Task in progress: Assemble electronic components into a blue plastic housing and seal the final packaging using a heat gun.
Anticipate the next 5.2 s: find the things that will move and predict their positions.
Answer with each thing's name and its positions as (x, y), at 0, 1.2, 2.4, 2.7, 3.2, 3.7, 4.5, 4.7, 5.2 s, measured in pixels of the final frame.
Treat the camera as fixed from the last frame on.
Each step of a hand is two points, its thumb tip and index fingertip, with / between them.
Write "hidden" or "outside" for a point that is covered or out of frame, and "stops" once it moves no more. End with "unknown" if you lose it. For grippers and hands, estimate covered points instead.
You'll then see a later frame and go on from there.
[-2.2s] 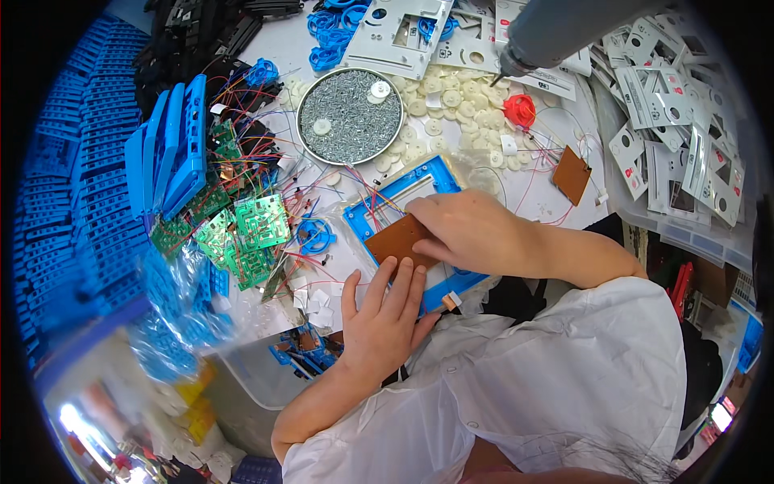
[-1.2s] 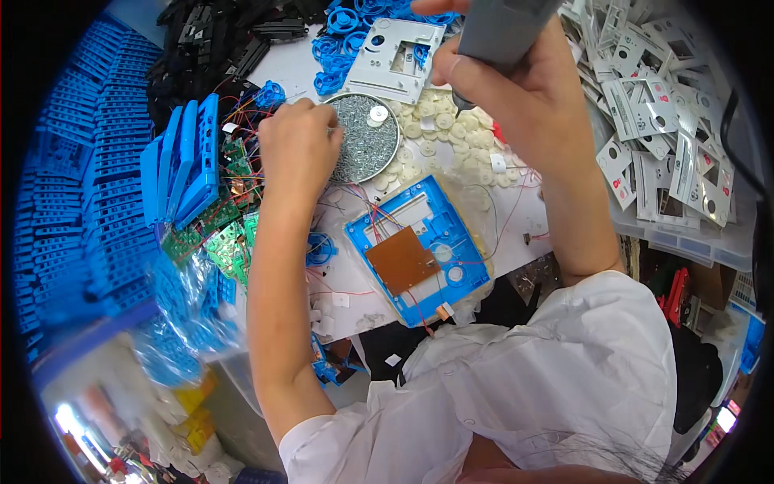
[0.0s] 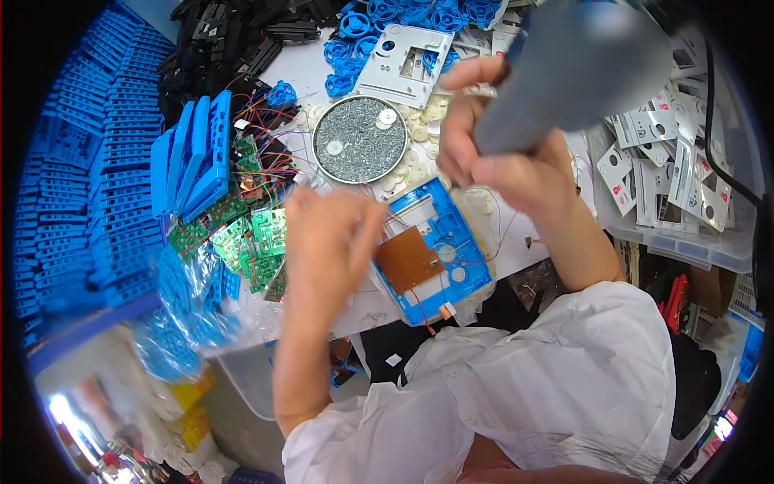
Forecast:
gray electric screwdriver: (568, 73) (575, 265) (583, 279) (585, 277) (538, 243) (547, 210) (570, 190) (578, 200) (603, 184)
left hand: (377, 211)/(371, 217) (371, 299)/(367, 307) (416, 289)/(413, 283) (425, 286)/(420, 279) (344, 139)/(339, 136) (357, 139)/(352, 141) (354, 128)/(348, 134) (355, 180)/(349, 188) (337, 147)/(334, 163)
right hand: (470, 168)/(437, 78) (452, 312)/(453, 287) (440, 334)/(432, 307) (466, 335)/(454, 304) (415, 273)/(422, 252) (415, 270)/(416, 243) (418, 270)/(423, 227) (431, 282)/(430, 239) (425, 300)/(416, 238)

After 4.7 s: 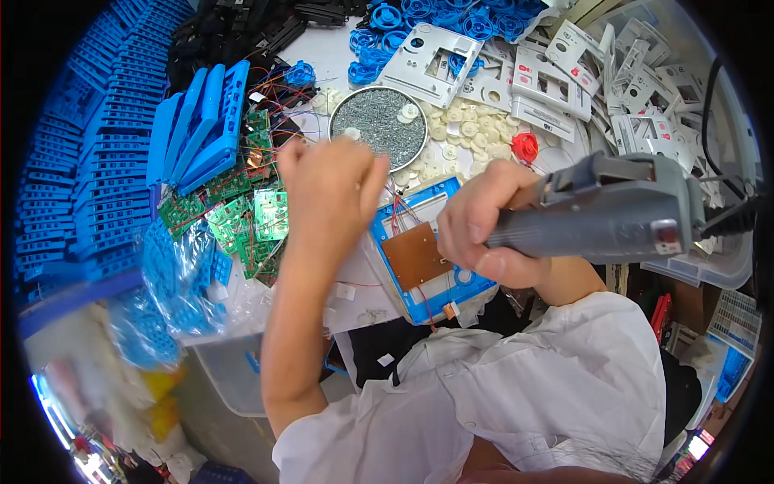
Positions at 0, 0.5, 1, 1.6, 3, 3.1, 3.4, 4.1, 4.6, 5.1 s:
gray electric screwdriver: (595, 212) (622, 200) (607, 263) (598, 286) (579, 189) (589, 190) (613, 79) (605, 112) stops
small copper foil tab on a red wire: (451, 310) (451, 310) (451, 310) (451, 310) (451, 310) (451, 310) (451, 310) (457, 304) (442, 299) (430, 285)
left hand: (379, 166)/(370, 174) (364, 130)/(356, 147) (414, 289)/(421, 284) (408, 289)/(408, 287) (439, 326)/(424, 313) (437, 326)/(425, 314) (413, 310)/(409, 303) (440, 315)/(432, 316) (431, 301)/(431, 305) (423, 295)/(426, 291)
right hand: (472, 271)/(477, 227) (490, 281)/(482, 219) (482, 337)/(478, 293) (462, 354)/(458, 314) (446, 270)/(440, 212) (457, 253)/(455, 184) (536, 168)/(594, 89) (458, 309)/(460, 298) (453, 304)/(458, 297) (444, 290)/(442, 279)

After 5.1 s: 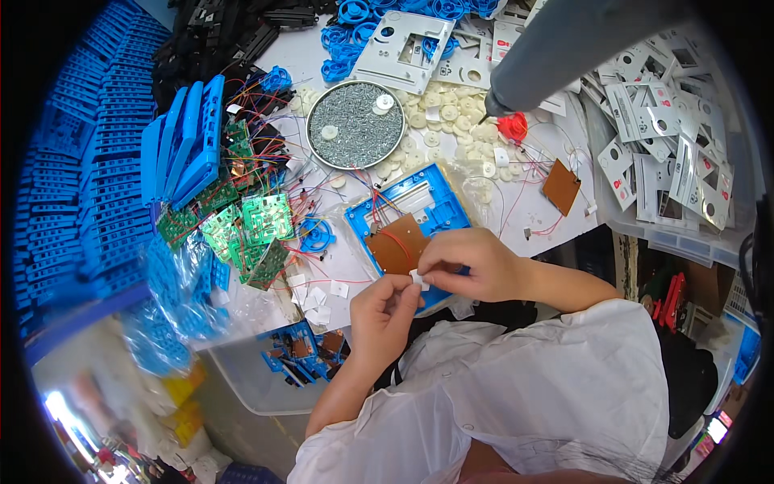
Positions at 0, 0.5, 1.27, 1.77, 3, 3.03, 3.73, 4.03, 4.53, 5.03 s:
small copper foil tab on a red wire: (418, 278) (420, 280) (426, 282) (430, 282) (434, 270) stops
left hand: (413, 288)/(417, 284) (417, 282)/(411, 278) (420, 272)/(430, 284) stops
right hand: (433, 282)/(429, 271) (432, 289)/(422, 274) (438, 282)/(425, 266) (439, 285)/(429, 271) (446, 273)/(446, 269) (445, 272)/(445, 267) (453, 270)/(446, 272) stops

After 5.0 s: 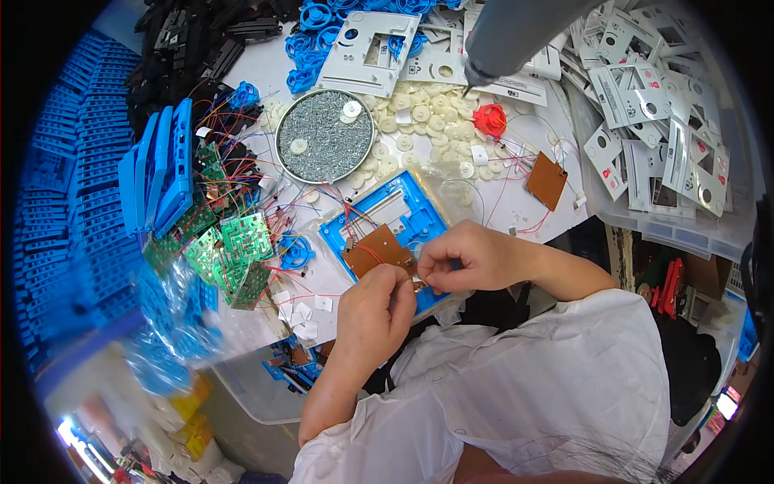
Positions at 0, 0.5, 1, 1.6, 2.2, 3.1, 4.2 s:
left hand: (407, 283)/(403, 286) (406, 283)/(404, 284) (412, 292)/(415, 286) (409, 289)/(404, 285) (414, 292)/(417, 265) (411, 292)/(408, 283) (422, 296)/(414, 277)

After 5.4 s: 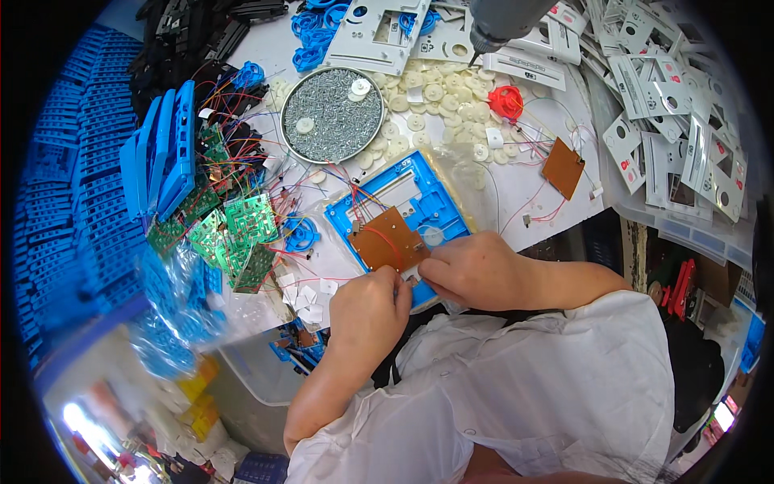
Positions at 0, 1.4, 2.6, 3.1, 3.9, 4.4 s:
small white backing paper: (408, 277) (387, 293) (368, 315) (367, 324) hidden hidden
pair of thin red and green wires: (503, 215) (503, 215) (503, 215) (503, 215) (503, 215) (458, 269)
left hand: (405, 285)/(394, 288) (378, 302)/(370, 308) (360, 321)/(354, 329) (360, 329)/(351, 335) (400, 334)/(394, 307) (408, 315)/(403, 292)
right hand: (438, 284)/(441, 276) (440, 292)/(416, 279) (438, 314)/(419, 274) (441, 316)/(410, 285) (381, 248)/(371, 239) (469, 273)/(472, 263)

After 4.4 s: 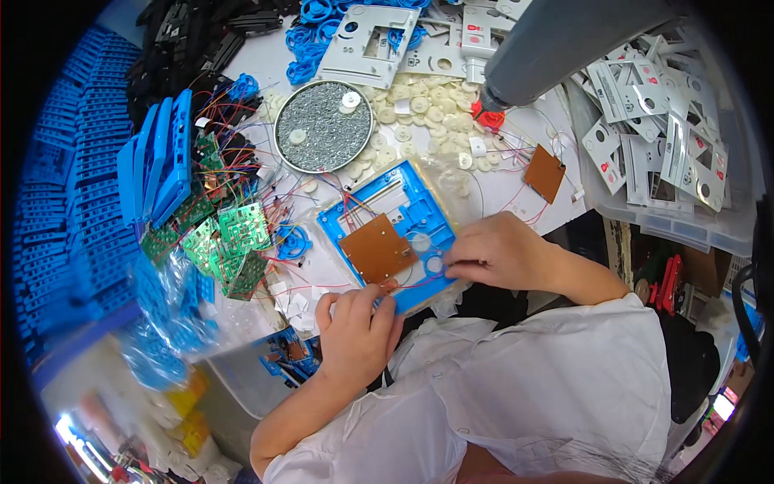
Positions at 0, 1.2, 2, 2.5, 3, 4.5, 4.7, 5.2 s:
pair of thin red and green wires: (445, 266) (462, 263) (457, 331) (429, 348) (431, 346) (413, 279) stops
small black component with colored wires: (345, 194) (345, 194) (345, 194) (345, 194) (345, 194) (343, 191) (341, 189) (334, 207)
left hand: (398, 320)/(393, 297) (433, 306)/(452, 280) (435, 310)/(445, 287) (412, 320)/(421, 301) (423, 325)/(438, 308) (347, 210)/(332, 208) (348, 202)/(335, 199) (336, 219)/(329, 213)
right hand: (456, 275)/(459, 266) (462, 276)/(468, 254) (477, 334)/(476, 321) (438, 300)/(424, 279) (445, 260)/(445, 246) (379, 205)/(372, 188) (370, 205)/(363, 185) (356, 218)/(347, 200)

